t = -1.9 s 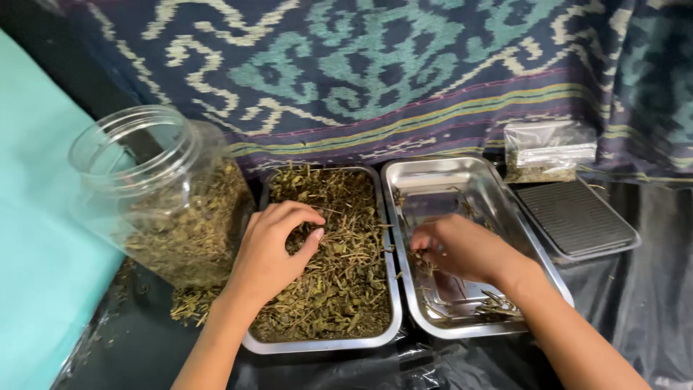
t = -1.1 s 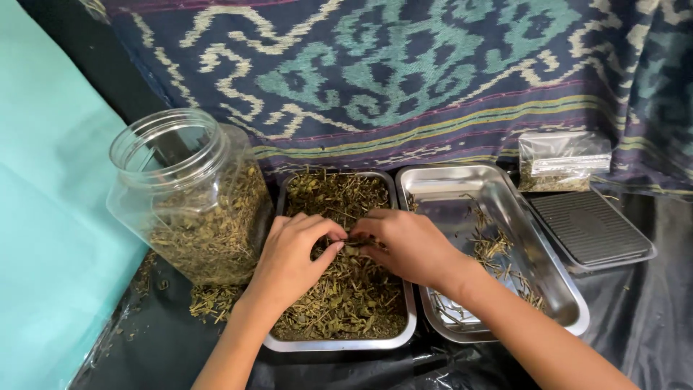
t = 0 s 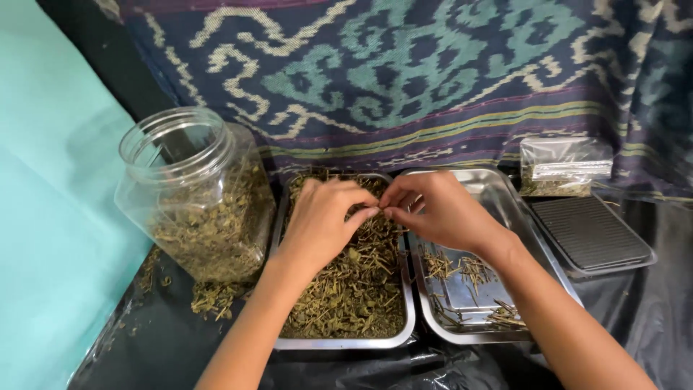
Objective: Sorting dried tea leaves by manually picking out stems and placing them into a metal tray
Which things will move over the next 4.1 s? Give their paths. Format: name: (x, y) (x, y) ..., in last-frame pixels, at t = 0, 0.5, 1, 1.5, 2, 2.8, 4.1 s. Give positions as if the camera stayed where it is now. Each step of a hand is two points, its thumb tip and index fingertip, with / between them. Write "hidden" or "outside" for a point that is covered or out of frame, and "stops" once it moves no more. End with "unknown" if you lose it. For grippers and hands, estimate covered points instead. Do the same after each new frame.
thin dried tea stem: (379, 208) (369, 218) (442, 212) hidden hidden hidden hidden
left hand: (371, 211)/(375, 206) (361, 225)/(368, 212) (345, 260)/(345, 249) (339, 245)/(346, 222) (347, 218)/(354, 215) (346, 213)/(350, 211) (335, 217)/(343, 207)
right hand: (393, 215)/(385, 206) (385, 225)/(383, 220) (466, 222)/(453, 219) (486, 216)/(468, 216) (422, 218)/(415, 211) (428, 215)/(427, 208) (386, 270)/(389, 265)

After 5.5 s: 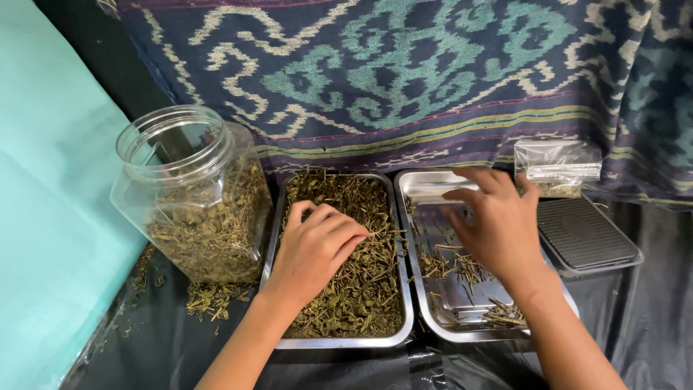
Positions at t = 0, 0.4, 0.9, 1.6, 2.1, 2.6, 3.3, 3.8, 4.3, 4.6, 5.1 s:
dried tea leaf: hidden hidden hidden hidden hidden hidden (377, 253) (293, 193) hidden hidden hidden
left hand: (364, 234)/(365, 236) (370, 242)/(374, 242) (350, 234)/(355, 221) (340, 223)/(340, 226) (343, 230)/(344, 227) (346, 231)/(347, 229) (371, 253)/(372, 249) (282, 188)/(276, 178) (110, 119)/(113, 127) (271, 168)/(274, 168) (337, 225)/(343, 219)
right hand: (448, 213)/(449, 203) (384, 252)/(383, 244) (449, 211)/(452, 207) (408, 242)/(405, 233) (377, 266)/(373, 262) (392, 287)/(397, 279) (388, 259)/(387, 255) (389, 254)/(383, 249) (390, 254)/(386, 250) (393, 249)/(387, 244) (379, 240)/(364, 232)

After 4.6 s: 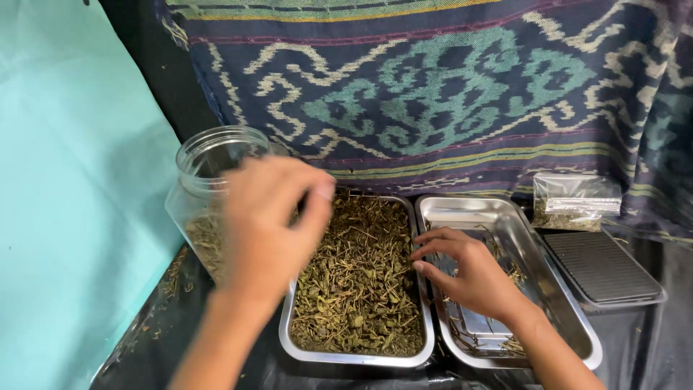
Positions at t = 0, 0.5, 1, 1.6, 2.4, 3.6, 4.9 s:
left hand: (324, 183)/(328, 182) (369, 239)/(375, 234) (369, 248)/(369, 242) (376, 254)/(376, 250) (380, 254)/(382, 249) (371, 243)/(369, 241) (380, 251)/(379, 246)
right hand: (420, 266)/(414, 261) (407, 256)/(393, 247) (404, 270)/(396, 258) (402, 262)/(400, 256) (415, 245)/(417, 241) (398, 292)/(397, 288) (400, 267)/(401, 263)

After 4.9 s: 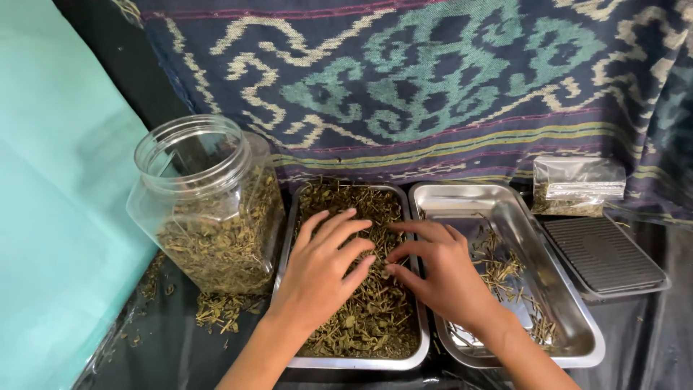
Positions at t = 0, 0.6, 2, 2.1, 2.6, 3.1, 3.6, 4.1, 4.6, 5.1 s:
left hand: (369, 258)/(368, 252) (380, 266)/(379, 255) (354, 242)/(355, 229) (354, 249)/(357, 233) (328, 259)/(332, 250) (340, 269)/(330, 263) (365, 263)/(360, 261) (352, 255)/(355, 245) (349, 255)/(349, 251) (355, 261)/(352, 260)
right hand: (392, 273)/(393, 268) (391, 262)/(393, 257) (385, 291)/(375, 263) (383, 296)/(366, 261) (390, 281)/(386, 272) (388, 279)/(385, 269) (380, 281)/(374, 256) (398, 263)/(395, 255) (460, 243)/(461, 239) (401, 289)/(400, 281)

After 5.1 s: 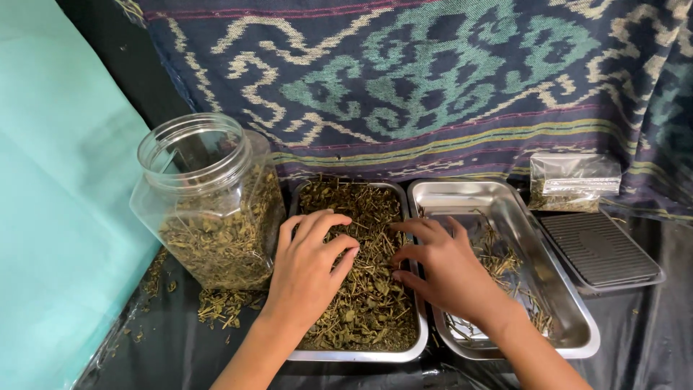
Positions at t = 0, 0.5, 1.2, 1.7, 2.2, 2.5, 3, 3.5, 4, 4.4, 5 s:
thin dried tea stem: hidden hidden hidden hidden hidden hidden (382, 259) (394, 243) (473, 218) hidden hidden
left hand: (355, 252)/(351, 250) (355, 251)/(352, 249) (355, 252)/(355, 249) (355, 251)/(353, 249) (353, 253)/(351, 251) (355, 252)/(351, 251) (375, 265)/(369, 249) (371, 256)/(368, 238) (348, 245)/(348, 242) (348, 246)/(348, 242) (355, 245)/(354, 245)
right hand: (400, 280)/(399, 271) (458, 234)/(454, 230) (475, 260)/(465, 273) (483, 275)/(471, 262) (393, 287)/(379, 261) (392, 277)/(387, 270) (392, 265)/(391, 255) (404, 251)/(400, 243) (489, 224)/(483, 218) (424, 249)/(417, 236) (393, 261)/(391, 251)

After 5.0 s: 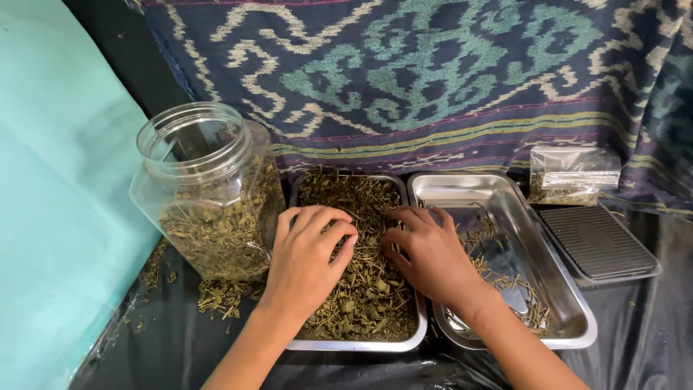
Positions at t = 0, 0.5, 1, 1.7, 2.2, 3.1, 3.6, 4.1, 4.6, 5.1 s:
dried tea stem with leaf bits: hidden hidden (389, 234) (379, 230) (407, 215) hidden hidden hidden hidden hidden
left hand: (354, 237)/(354, 237) (365, 244)/(363, 236) (351, 235)/(350, 233) (385, 253)/(367, 242) (343, 220)/(343, 217) (346, 228)/(346, 227) (349, 230)/(345, 231) (350, 249)/(341, 248) (355, 240)/(355, 239) (356, 234)/(356, 234)
right hand: (393, 254)/(390, 244) (390, 249)/(390, 247) (397, 241)/(389, 240) (389, 240)/(384, 232) (419, 221)/(417, 219) (455, 227)/(456, 226) (402, 252)/(401, 249) (457, 221)/(460, 219) (396, 245)/(392, 234) (405, 236)/(405, 231)

